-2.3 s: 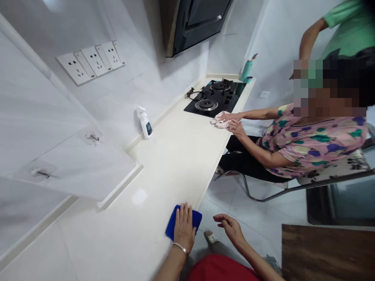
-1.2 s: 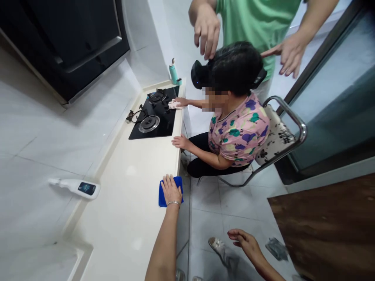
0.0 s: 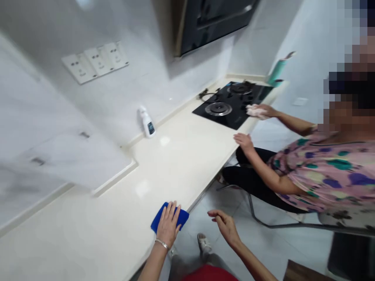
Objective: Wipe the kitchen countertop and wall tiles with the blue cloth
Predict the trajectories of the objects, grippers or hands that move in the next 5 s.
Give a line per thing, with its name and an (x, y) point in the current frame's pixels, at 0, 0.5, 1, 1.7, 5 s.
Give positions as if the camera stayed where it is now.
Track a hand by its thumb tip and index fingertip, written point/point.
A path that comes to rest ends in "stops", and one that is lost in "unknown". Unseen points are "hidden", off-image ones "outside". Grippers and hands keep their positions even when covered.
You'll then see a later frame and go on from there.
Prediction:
blue cloth: (170, 219) (130, 274) outside outside hidden
left hand: (176, 223)/(180, 206) (146, 280)/(141, 254) outside outside outside
right hand: (214, 216)/(209, 215) (181, 231)/(174, 230) (161, 229)/(157, 229) (162, 228)/(157, 229) (162, 233)/(158, 231)

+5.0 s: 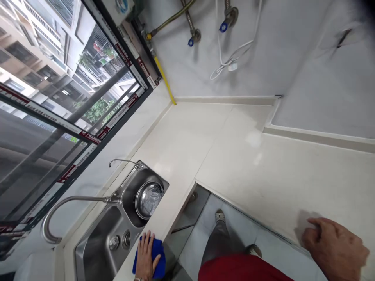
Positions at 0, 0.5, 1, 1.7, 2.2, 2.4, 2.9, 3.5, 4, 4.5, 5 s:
blue cloth: (149, 257) (172, 193) (188, 155) (241, 181) (327, 216) (336, 221) (228, 163) (225, 146) (306, 151) (301, 194) (272, 167)
left hand: (155, 250)/(153, 234) (178, 189)/(179, 179) (194, 151)/(192, 144) (255, 182)/(255, 167) (363, 233)/(373, 213) (370, 243)/outside (240, 163)/(238, 152) (233, 144)/(228, 134) (328, 156)/(334, 143) (322, 215)/(347, 199) (282, 160)/(282, 151)
right hand: (312, 228)/(309, 221) (310, 224)/(308, 219) (314, 221)/(308, 213) (313, 217)/(310, 207) outside outside outside outside outside outside (321, 195)/(323, 180)

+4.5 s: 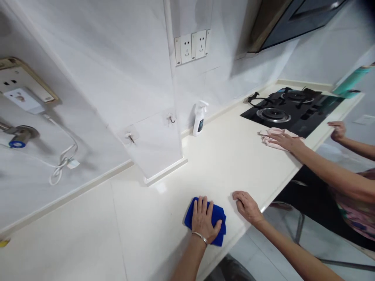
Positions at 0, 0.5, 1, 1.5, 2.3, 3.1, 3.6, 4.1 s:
blue cloth: (206, 220) (181, 218) (202, 224) (259, 193) (211, 174) (187, 146) (194, 152) (200, 197)
left hand: (220, 222)/(212, 201) (179, 208)/(173, 199) (146, 221)/(137, 216) (148, 220)/(137, 216) (146, 222)/(134, 218) unknown
right hand: (240, 201)/(234, 200) (208, 211)/(200, 201) (194, 236)/(187, 217) (251, 195)/(247, 182) (204, 178)/(200, 166) (181, 149)/(178, 143) (189, 155)/(186, 149) (194, 202)/(191, 188)

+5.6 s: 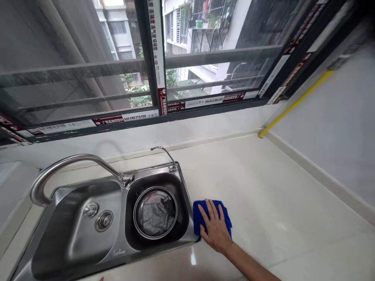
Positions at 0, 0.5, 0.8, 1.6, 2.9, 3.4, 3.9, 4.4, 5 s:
blue cloth: (212, 219) (192, 161) (189, 156) (208, 227) outside outside outside outside hidden
right hand: (203, 223)/(198, 204) (185, 164)/(183, 155) (183, 157)/(182, 149) (204, 236)/(195, 223) outside outside outside outside unknown

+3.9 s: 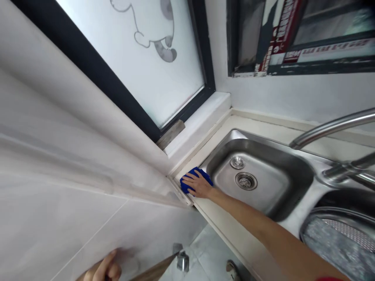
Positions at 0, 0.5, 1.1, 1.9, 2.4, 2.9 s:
blue cloth: (196, 182) (232, 224) (84, 264) outside hidden hidden
left hand: (103, 263)/(108, 252) (108, 266)/(112, 253) outside outside outside outside
right hand: (188, 191)/(182, 183) (222, 232)/(211, 219) outside/(68, 250) outside unknown

